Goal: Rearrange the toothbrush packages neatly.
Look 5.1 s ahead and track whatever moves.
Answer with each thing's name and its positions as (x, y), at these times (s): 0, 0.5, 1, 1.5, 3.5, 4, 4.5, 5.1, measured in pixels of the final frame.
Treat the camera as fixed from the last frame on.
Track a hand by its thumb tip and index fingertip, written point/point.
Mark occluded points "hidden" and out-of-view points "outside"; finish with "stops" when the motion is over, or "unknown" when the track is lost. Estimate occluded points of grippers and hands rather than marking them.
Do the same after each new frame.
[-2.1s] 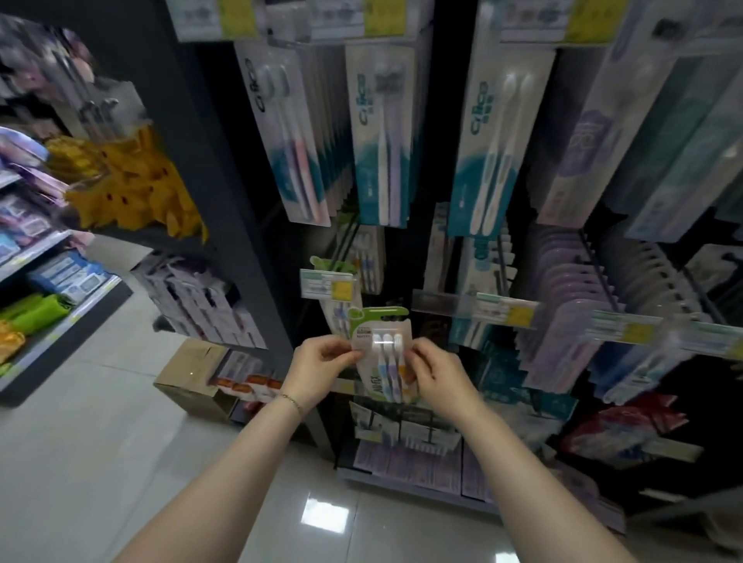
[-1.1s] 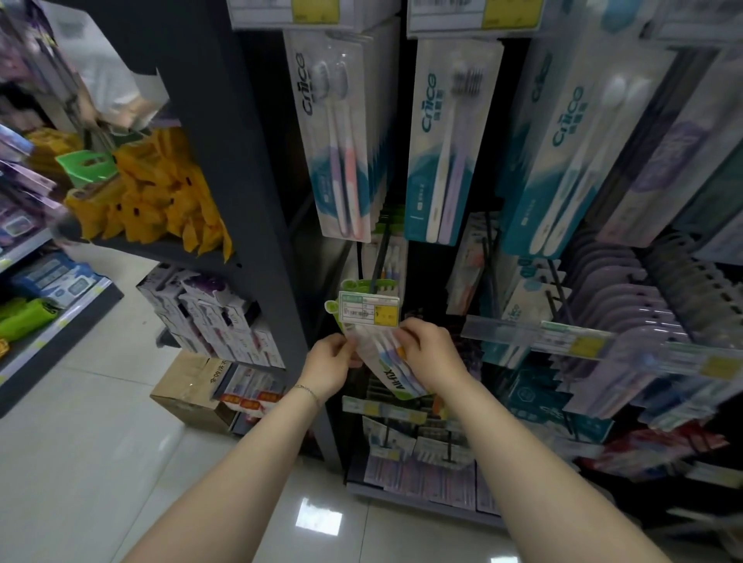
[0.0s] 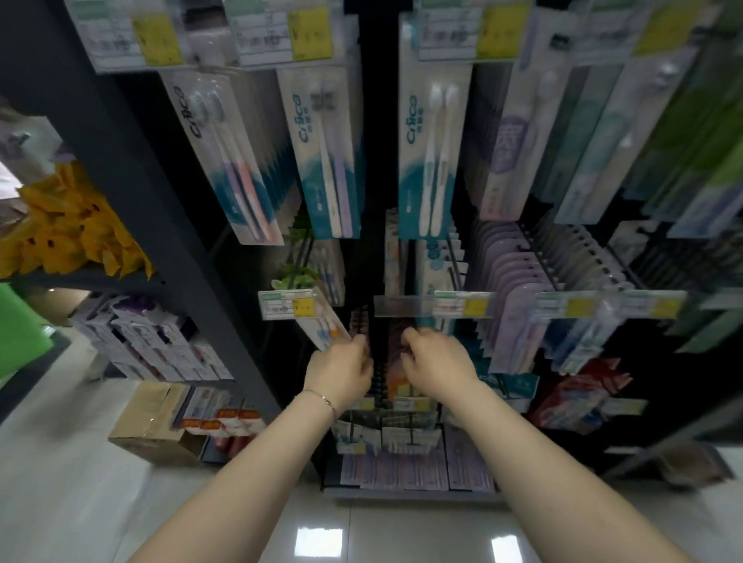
white and teal Cnice twin toothbrush pack: hidden hidden (630, 266) (630, 266) (629, 262) (644, 267) (632, 302) (687, 341)
left hand: (370, 355)/(363, 354) (496, 352)/(485, 348) (647, 360)/(629, 357) (699, 363)/(676, 357) unknown
right hand: (402, 347)/(404, 337) (527, 353)/(524, 340) (662, 353)/(660, 346) (717, 344)/(708, 337) (632, 279)/(618, 272) (636, 271)/(639, 277) (638, 311)/(632, 307) (668, 353)/(666, 347)

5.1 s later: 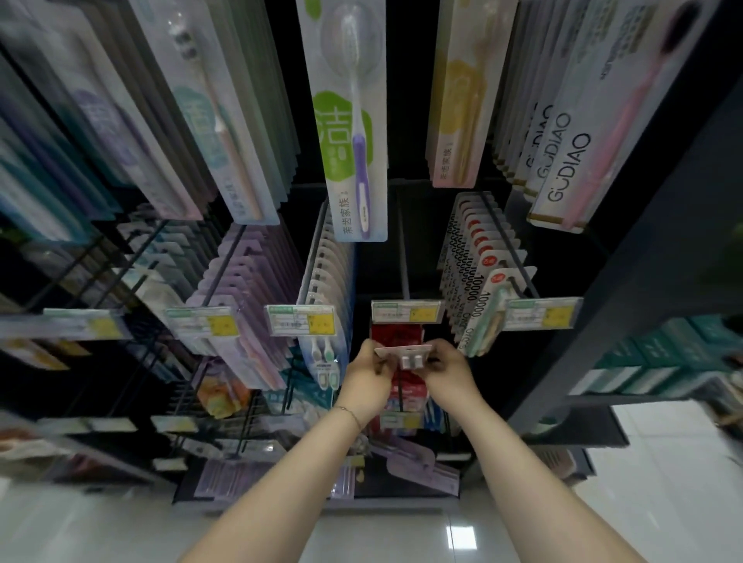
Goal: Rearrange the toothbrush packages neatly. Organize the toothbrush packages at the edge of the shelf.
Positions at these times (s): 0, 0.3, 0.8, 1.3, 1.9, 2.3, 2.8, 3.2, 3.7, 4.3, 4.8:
white and teal Cnice twin toothbrush pack: (404, 355) (395, 365) (315, 357) (152, 316) outside outside outside outside outside outside outside
left hand: (385, 361)/(388, 362) (374, 373)/(382, 364) (293, 376)/(298, 370) (101, 341)/(114, 338) outside outside outside outside outside outside outside
right hand: (418, 365)/(414, 359) (401, 376)/(403, 366) (334, 383)/(328, 369) (158, 348)/(144, 318) outside outside outside outside outside outside outside

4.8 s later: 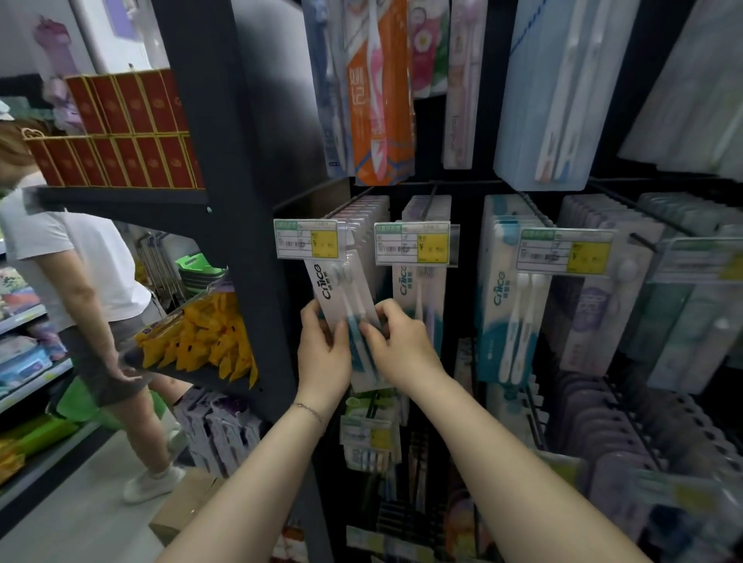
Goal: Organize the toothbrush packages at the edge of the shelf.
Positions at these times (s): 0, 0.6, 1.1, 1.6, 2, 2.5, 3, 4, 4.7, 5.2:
left hand: (342, 318)/(332, 295) (343, 349)/(319, 322) (404, 375)/(407, 363) (504, 411)/(509, 413) (615, 417)/(621, 420) outside outside outside outside outside
right hand: (363, 320)/(369, 324) (368, 353)/(370, 336) (427, 390)/(430, 387) (538, 407)/(538, 406) (661, 414)/(656, 415) outside outside outside outside outside

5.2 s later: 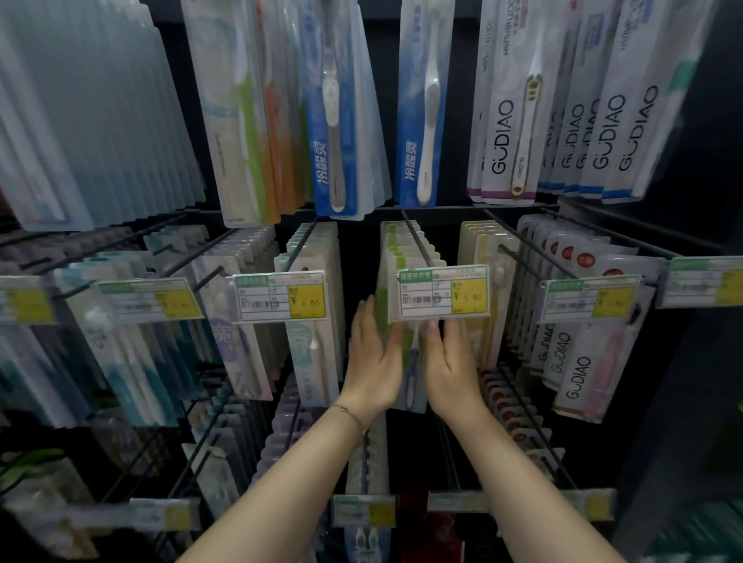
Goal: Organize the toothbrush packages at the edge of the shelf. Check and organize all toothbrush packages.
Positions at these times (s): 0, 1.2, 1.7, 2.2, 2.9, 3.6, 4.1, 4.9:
bunch of white toothbrush packs with green leaf labels: (409, 327) (412, 335) (414, 341) (415, 352) (413, 349) stops
left hand: (401, 313)/(383, 293) (374, 307)/(398, 307) (388, 315)/(418, 313) (382, 326)/(408, 328) (394, 299)/(408, 296) (355, 333)/(366, 335) (445, 406)/(433, 408) (546, 384)/(526, 386)
right hand: (430, 319)/(422, 298) (442, 306)/(415, 310) (433, 315)/(402, 316) (432, 325)/(403, 321) (424, 299)/(419, 314) (458, 317)/(449, 314) (491, 376)/(493, 378) (611, 385)/(612, 361)

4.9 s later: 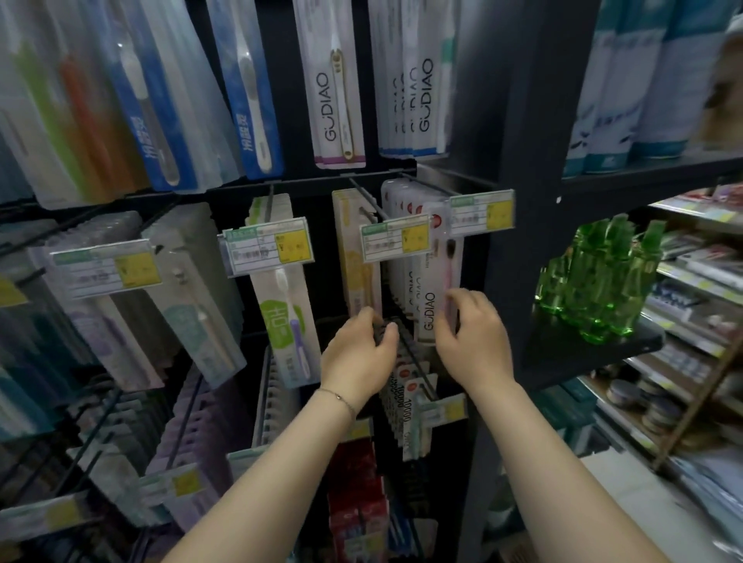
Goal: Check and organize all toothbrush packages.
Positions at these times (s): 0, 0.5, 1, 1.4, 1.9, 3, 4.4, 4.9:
left hand: (393, 317)/(383, 323) (432, 257)/(404, 239) (426, 247)/(424, 230) (422, 254)/(409, 240) (426, 256)/(400, 246) (401, 326)/(388, 324) (76, 496)/(62, 489) outside
right hand: (441, 308)/(446, 290) (441, 271)/(466, 239) (437, 257)/(451, 225) (428, 260)/(438, 231) (431, 269)/(443, 233) (432, 331)/(438, 303) (113, 477)/(124, 454) outside/(11, 374)

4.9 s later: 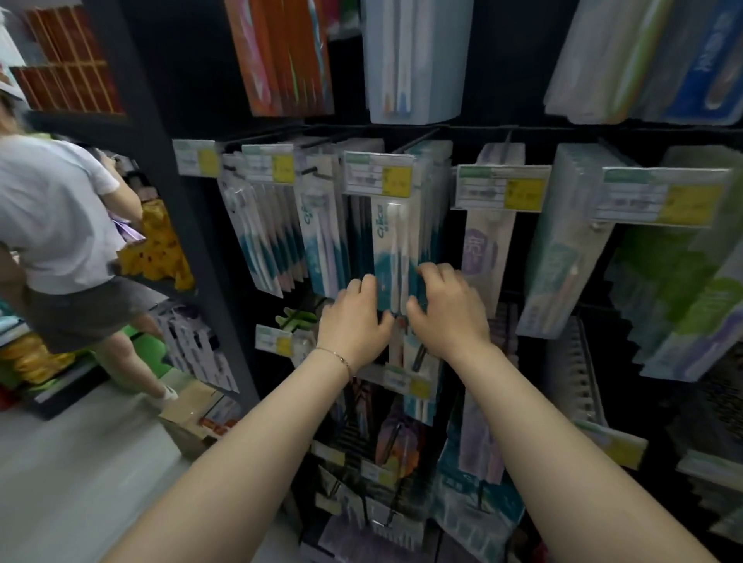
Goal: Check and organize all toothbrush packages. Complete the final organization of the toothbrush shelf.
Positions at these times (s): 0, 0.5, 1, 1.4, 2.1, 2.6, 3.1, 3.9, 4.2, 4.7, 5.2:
white and teal Cnice twin toothbrush pack: (251, 232) (251, 232) (251, 232) (251, 232) (251, 232) (251, 232) (251, 215) (246, 217) stops
left hand: (391, 305)/(376, 287) (389, 267)/(368, 222) (402, 251)/(393, 208) (401, 259)/(391, 211) (366, 296)/(368, 284) (311, 272)/(307, 272) (248, 253)/(226, 205) (250, 277)/(240, 234) (272, 297)/(282, 274) (316, 281)/(292, 224) (333, 268)/(309, 216)
right hand: (412, 294)/(421, 267) (400, 273)/(421, 229) (403, 253)/(426, 215) (408, 263)/(429, 221) (396, 300)/(398, 284) (330, 278)/(334, 277) (253, 262)/(243, 220) (267, 276)/(272, 250) (308, 299)/(311, 287) (326, 277)/(331, 227) (330, 263)/(346, 218)

